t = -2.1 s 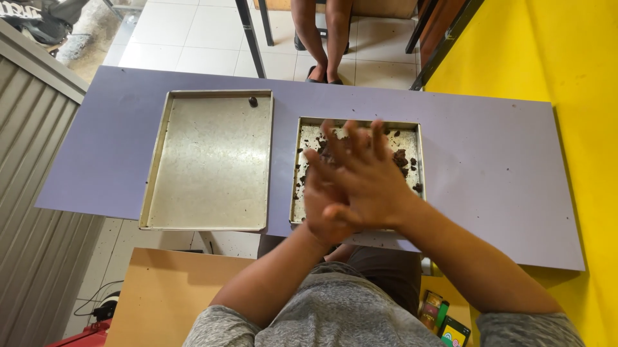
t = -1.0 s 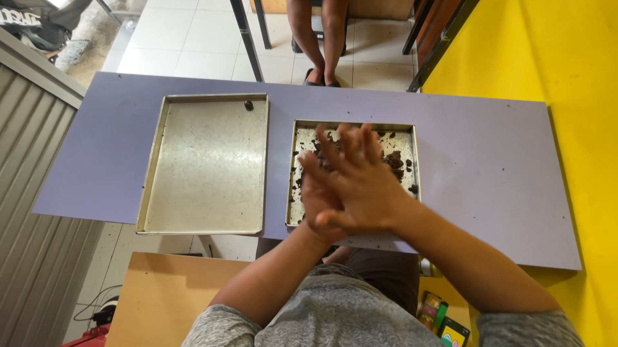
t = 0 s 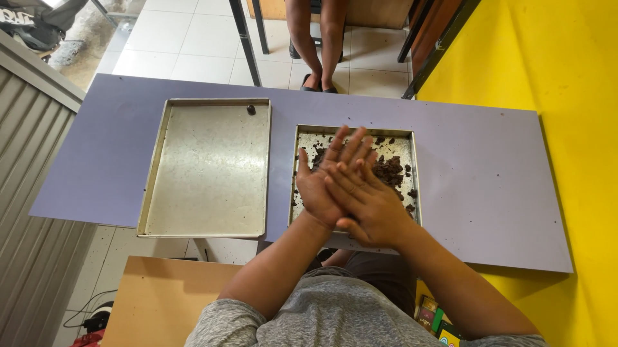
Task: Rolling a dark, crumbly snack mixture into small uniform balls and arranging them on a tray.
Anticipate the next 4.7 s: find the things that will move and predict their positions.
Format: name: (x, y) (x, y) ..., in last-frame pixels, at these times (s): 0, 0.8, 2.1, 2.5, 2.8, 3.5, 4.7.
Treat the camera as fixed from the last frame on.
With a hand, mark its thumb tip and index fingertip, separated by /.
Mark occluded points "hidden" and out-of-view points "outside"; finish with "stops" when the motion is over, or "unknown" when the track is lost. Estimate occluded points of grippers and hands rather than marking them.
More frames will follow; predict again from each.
dark rolled snack ball: hidden (345, 172) (244, 116) (234, 111) (239, 112) stops
left hand: (295, 154)/(345, 126) (296, 135)/(352, 109) (247, 123)/(241, 109) (237, 116)/(233, 105) (233, 112)/(231, 97) (339, 174)/(342, 166) (358, 188)/(365, 183)
right hand: (335, 227)/(324, 179) (348, 183)/(343, 163) (412, 169)/(406, 158) (410, 177)/(405, 166) (405, 182)/(401, 170) (398, 163)/(387, 153) (398, 173)/(399, 166)

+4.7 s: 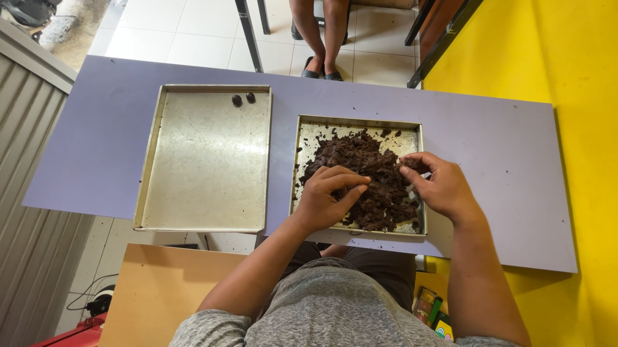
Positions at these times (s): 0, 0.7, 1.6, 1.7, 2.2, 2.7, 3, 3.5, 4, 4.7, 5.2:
dark rolled snack ball: (410, 165) (385, 174) hidden hidden hidden (339, 174) (347, 185) (362, 196) hidden hidden hidden
left hand: (362, 184)/(370, 179) (379, 180)/(383, 163) (328, 126)/(355, 112) (325, 126)/(357, 114) (300, 132)/(337, 117) (289, 132)/(329, 117) (318, 143)/(360, 141) (338, 166)/(374, 171) (343, 179)/(359, 181) (375, 183)/(385, 176) (357, 100)/(393, 93)
right hand: (404, 168)/(405, 161) (383, 177)/(387, 165) (346, 189)/(340, 156) (350, 184)/(341, 157) (340, 195)/(332, 178) (346, 189)/(340, 165) (350, 193)/(352, 177) (358, 205)/(361, 192) (353, 207)/(355, 194) (365, 190)/(371, 187) (382, 138)/(385, 127)

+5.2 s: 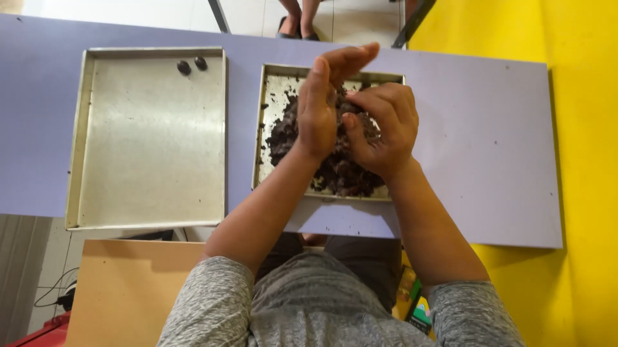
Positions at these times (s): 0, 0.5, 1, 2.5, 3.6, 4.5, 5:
left hand: (317, 65)/(363, 54) (316, 81)/(361, 71) (324, 93)/(366, 81) (325, 90)/(365, 78) (310, 79)/(355, 72) (302, 71)/(356, 65) (303, 70)/(357, 67)
right hand: (350, 112)/(353, 98) (344, 115)/(341, 99) (344, 120)/(345, 112) (339, 116)/(341, 109) (336, 117)/(335, 109) (331, 124)/(334, 110) (335, 122)/(336, 110)

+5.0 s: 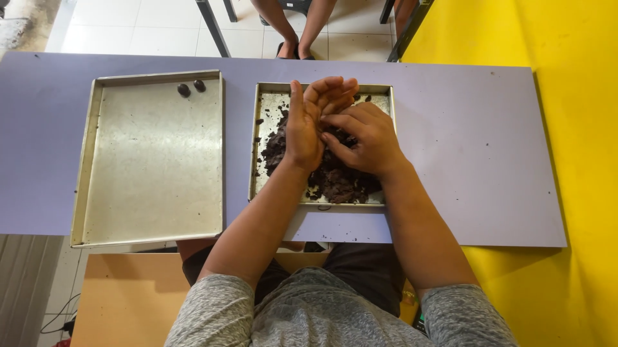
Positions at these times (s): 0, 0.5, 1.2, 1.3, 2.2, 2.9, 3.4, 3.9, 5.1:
left hand: (289, 83)/(340, 78) (291, 87)/(346, 84) (298, 93)/(349, 96) (301, 94)/(349, 97) (259, 91)/(311, 70) (251, 98)/(286, 67) (238, 101)/(279, 65) (242, 105)/(282, 68) (229, 104)/(275, 62)
right hand: (322, 130)/(322, 118) (327, 129)/(327, 122) (323, 137)/(325, 128) (323, 136)/(325, 130) (314, 149)/(301, 128) (306, 171)/(291, 133) (318, 149)/(299, 132) (302, 174)/(280, 150) (312, 158)/(293, 132)

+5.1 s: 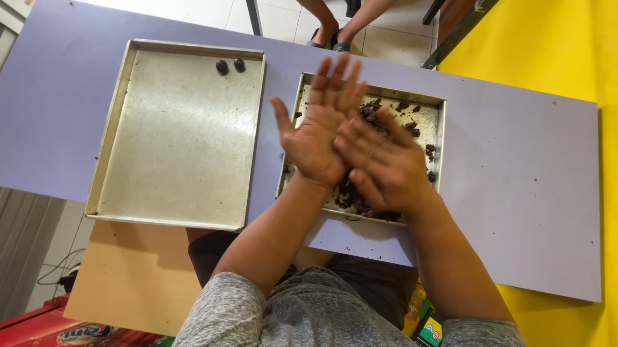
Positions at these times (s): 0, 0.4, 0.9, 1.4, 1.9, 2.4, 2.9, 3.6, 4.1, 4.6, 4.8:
dark rolled snack ball: hidden hidden (355, 146) (404, 125) (401, 116) (405, 125) (323, 126) (225, 127) stops
left hand: (271, 97)/(327, 58) (270, 95)/(324, 58) (297, 92)/(365, 74) (394, 126)/(401, 112) (387, 116)/(396, 104) (390, 128)/(395, 104) (262, 85)/(261, 79) (213, 146)/(204, 132) (209, 138)/(206, 124) (249, 170)/(234, 150) (244, 172)/(236, 153)
right hand: (354, 172)/(338, 140) (348, 181)/(335, 152) (353, 153)/(352, 137) (386, 131)/(405, 119) (395, 122)/(403, 115) (409, 136)/(411, 113) (415, 135)/(415, 113) (405, 148)/(396, 139) (409, 165)/(395, 154) (384, 152)/(389, 128) (393, 150)/(395, 128)

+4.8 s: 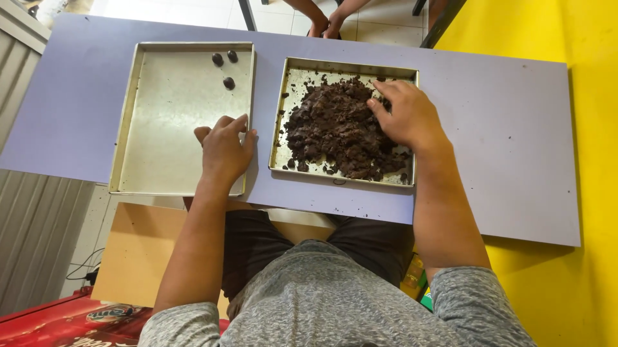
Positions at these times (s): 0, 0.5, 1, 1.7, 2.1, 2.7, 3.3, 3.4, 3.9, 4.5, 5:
small lump of dark snack mixture: hidden hidden hidden (388, 104) (386, 106) (388, 100) hidden hidden hidden hidden (374, 76)
large rectangular metal tray: (185, 117) (200, 116) (202, 115) (202, 110) stops
left hand: (251, 133)/(244, 118) (263, 133)/(258, 117) (264, 130)/(261, 114) (267, 127)/(263, 110) (266, 124)/(263, 112) (267, 123)/(264, 111) (307, 57)/(346, 52) (306, 45)/(348, 35) (268, 54)/(318, 29) (283, 56)/(334, 33) (375, 87)/(379, 67)
right hand: (372, 100)/(374, 85) (373, 93)/(370, 87) (387, 104)/(382, 90) (386, 108)/(375, 90) (385, 109)/(376, 99) (383, 105)/(380, 93) (340, 96)/(331, 90) (332, 102)/(321, 90) (325, 111)/(314, 90) (330, 109)/(321, 97) (368, 80)/(380, 65)

